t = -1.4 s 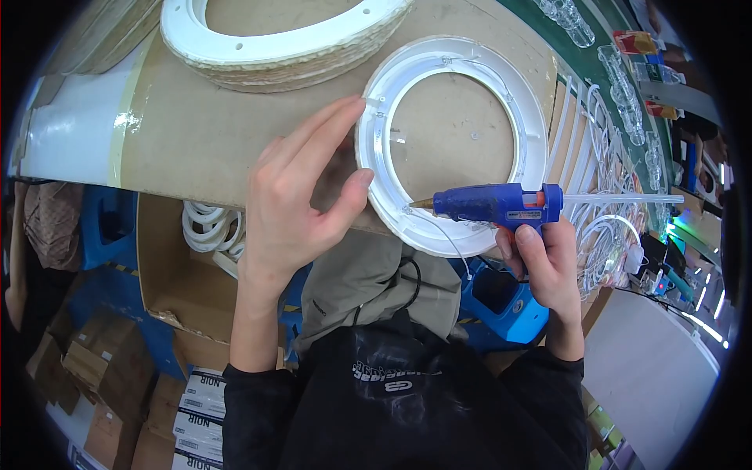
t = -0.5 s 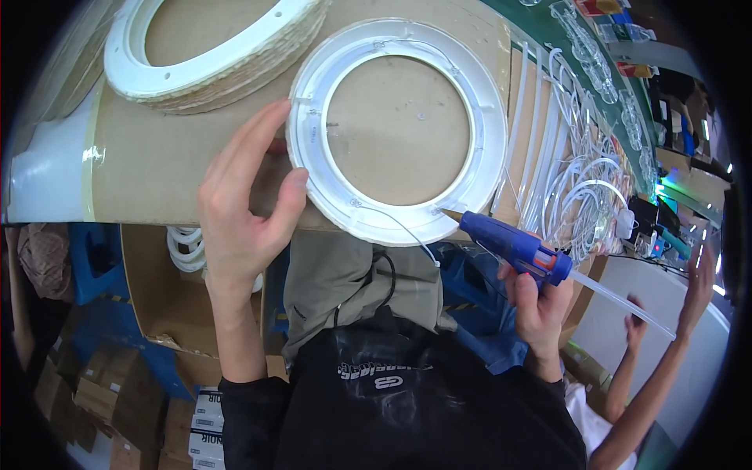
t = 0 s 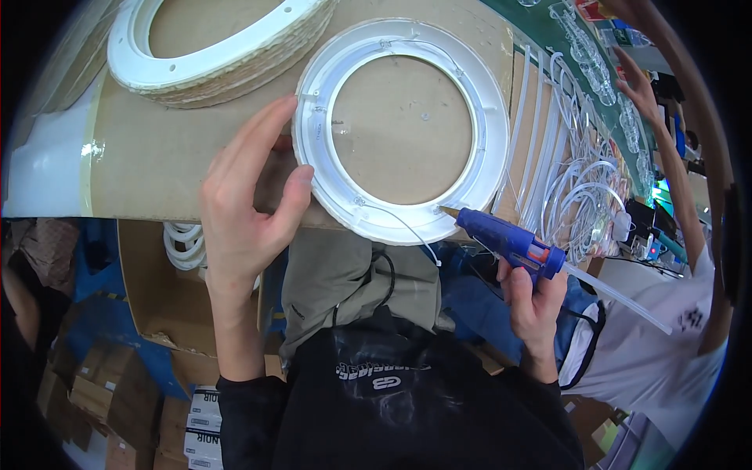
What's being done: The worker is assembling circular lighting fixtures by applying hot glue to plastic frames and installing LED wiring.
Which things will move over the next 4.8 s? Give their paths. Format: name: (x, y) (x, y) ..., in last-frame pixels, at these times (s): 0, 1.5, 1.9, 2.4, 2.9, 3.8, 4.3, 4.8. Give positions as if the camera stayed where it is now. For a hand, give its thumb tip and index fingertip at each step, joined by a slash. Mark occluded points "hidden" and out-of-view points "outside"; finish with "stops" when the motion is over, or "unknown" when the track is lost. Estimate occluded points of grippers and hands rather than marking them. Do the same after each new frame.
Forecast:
blue hot glue gun: (512, 246) (553, 204) (543, 188) (548, 190) (547, 191) (538, 109) stops
left hand: (301, 171)/(291, 105) (297, 170)/(287, 106) (296, 170)/(285, 108) (285, 168)/(284, 103) (285, 168)/(284, 103) (297, 173)/(288, 105) (296, 173)/(287, 106) unknown
right hand: (517, 266)/(513, 242) (556, 226)/(545, 210) (548, 210)/(533, 205) (555, 211)/(539, 207) (551, 215)/(540, 205) (546, 130)/(531, 122) (542, 125)/(527, 127) (543, 125)/(530, 128)

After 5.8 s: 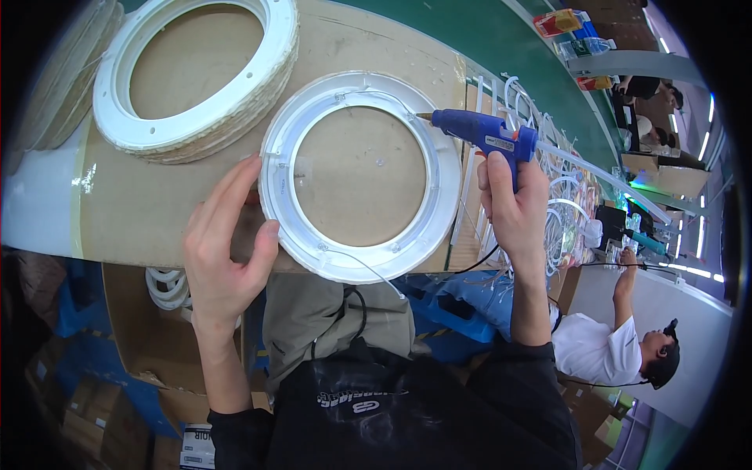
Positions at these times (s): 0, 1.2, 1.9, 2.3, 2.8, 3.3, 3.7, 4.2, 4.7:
blue hot glue gun: (488, 135) (515, 162) (513, 167) (500, 159) (502, 159) (506, 162) (502, 164) (500, 159) (506, 161)
white plastic ring frame: (360, 176) (363, 173) (311, 188) hidden hidden hidden hidden hidden hidden
white plastic ring frame: (195, 63) (195, 63) (195, 63) (195, 63) (195, 63) (195, 63) (195, 63) (181, 47) outside
right hand: (495, 154)/(484, 159) (516, 175)/(487, 171) (507, 175)/(483, 170) (494, 172)/(473, 163) (498, 168)/(474, 163) stops

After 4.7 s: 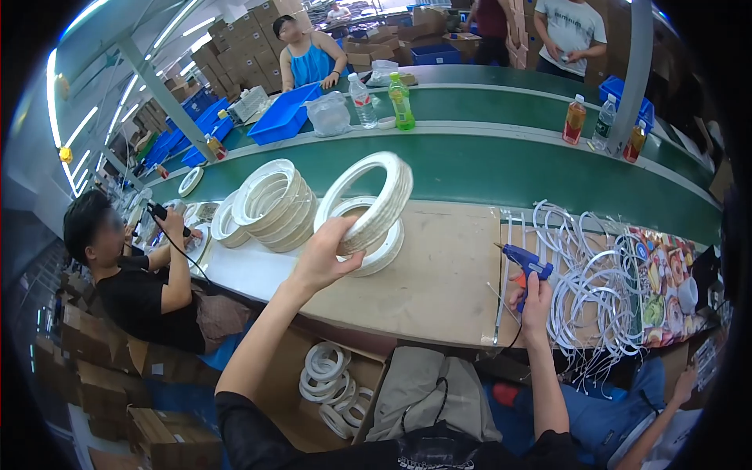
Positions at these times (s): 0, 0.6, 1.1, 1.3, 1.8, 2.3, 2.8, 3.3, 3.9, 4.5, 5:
blue hot glue gun: (526, 262) (535, 262) (534, 261) (530, 263) (513, 252) (469, 224) (463, 228) stops
white plastic ring frame: (363, 203) (425, 255) (427, 278) (426, 282) stops
white LED strip with wires: hidden hidden hidden hidden hidden hidden hidden (602, 274) (646, 222) (705, 193) (635, 235)
left hand: (360, 254)/(357, 223) (347, 229)/(375, 242) (371, 248)/(392, 265) (379, 250)/(397, 264) (378, 263)/(382, 253) (382, 269)/(386, 255) (377, 266)/(381, 253) stops
right hand: (533, 272)/(519, 276) (543, 272)/(527, 274) (542, 271)/(525, 274) (539, 272)/(521, 277) (525, 260)/(514, 266) (481, 208)/(473, 224) (559, 264)/(560, 259) (603, 287)/(607, 276) (641, 224)/(640, 223) (711, 200)/(696, 168) (658, 230)/(644, 216)

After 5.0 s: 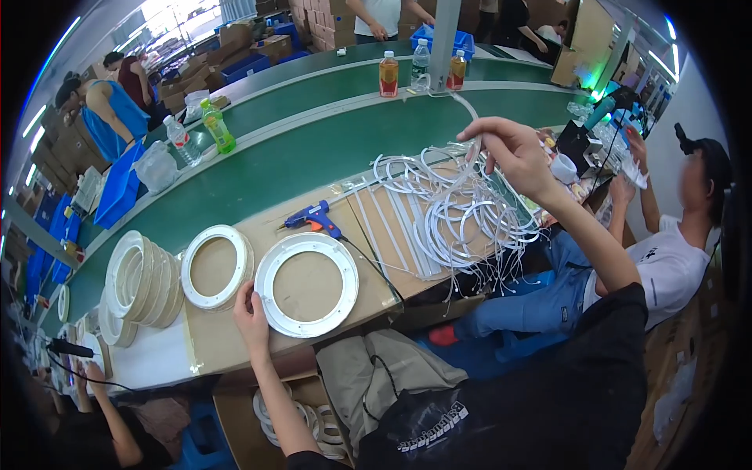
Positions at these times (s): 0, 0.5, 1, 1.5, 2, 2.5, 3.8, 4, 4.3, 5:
white LED strip with wires: (476, 141) (496, 169) (358, 277) (325, 298) (310, 299) (313, 310) (310, 292) stops
left hand: (255, 295)/(253, 284) (254, 295)/(253, 285) (358, 328)/(338, 290) (318, 315)/(315, 301) (261, 323)/(260, 316) (244, 316)/(242, 305) (264, 298)/(264, 283) (267, 300)/(265, 290) (275, 301)/(264, 287) (296, 331)/(277, 282)
right hand: (498, 126)/(478, 121) (502, 168)/(489, 154) (373, 280)/(366, 265) (370, 308)/(339, 289) (394, 336)/(365, 306) (378, 287)/(372, 290) (342, 259)/(336, 255) stops

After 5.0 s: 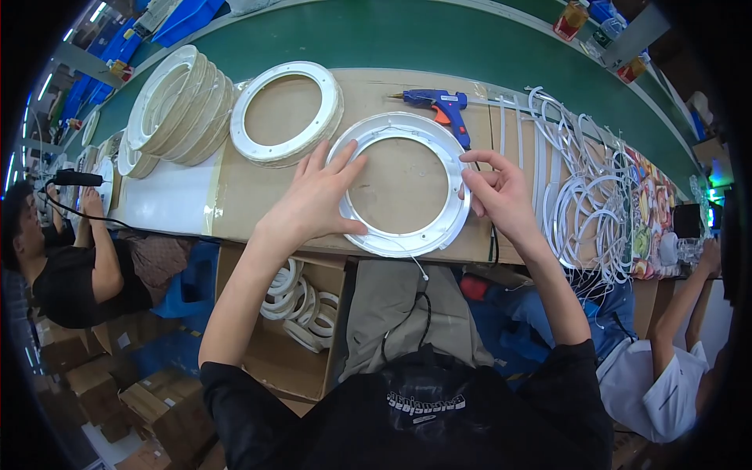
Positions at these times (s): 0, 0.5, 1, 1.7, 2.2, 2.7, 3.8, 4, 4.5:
right hand: (465, 173)/(460, 161) (464, 172)/(462, 158) (464, 172)/(462, 158) (455, 183)/(456, 172) (455, 187)/(454, 180) (454, 194)/(450, 177) (453, 218)/(434, 169) (451, 218)/(433, 169) (452, 218)/(437, 178)

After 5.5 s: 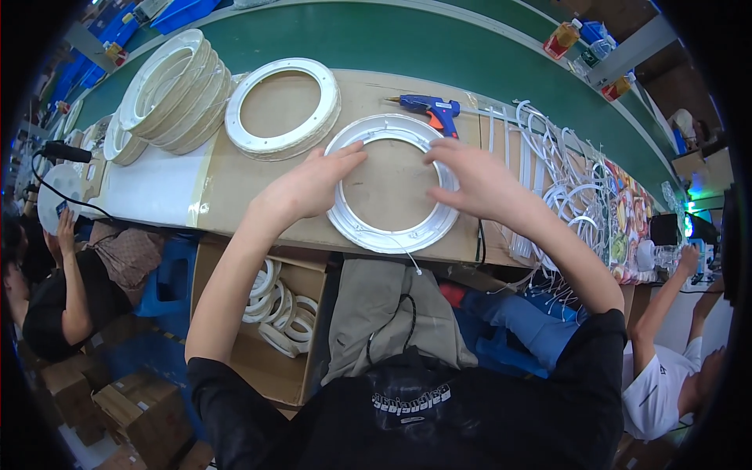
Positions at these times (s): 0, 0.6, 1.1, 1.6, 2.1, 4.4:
blue hot glue gun: (435, 109) (435, 109) (442, 108) (448, 134) (434, 127) (400, 130)
left hand: (324, 181)/(363, 153) (318, 208)/(331, 192) (425, 348)/(429, 343) (390, 338)/(392, 336) (403, 335)/(401, 328) unknown
right hand: (440, 191)/(436, 161) (450, 140)/(466, 136) (459, 131)/(467, 129) (475, 167)/(470, 135) (466, 164)/(467, 146) (438, 158)/(443, 156)

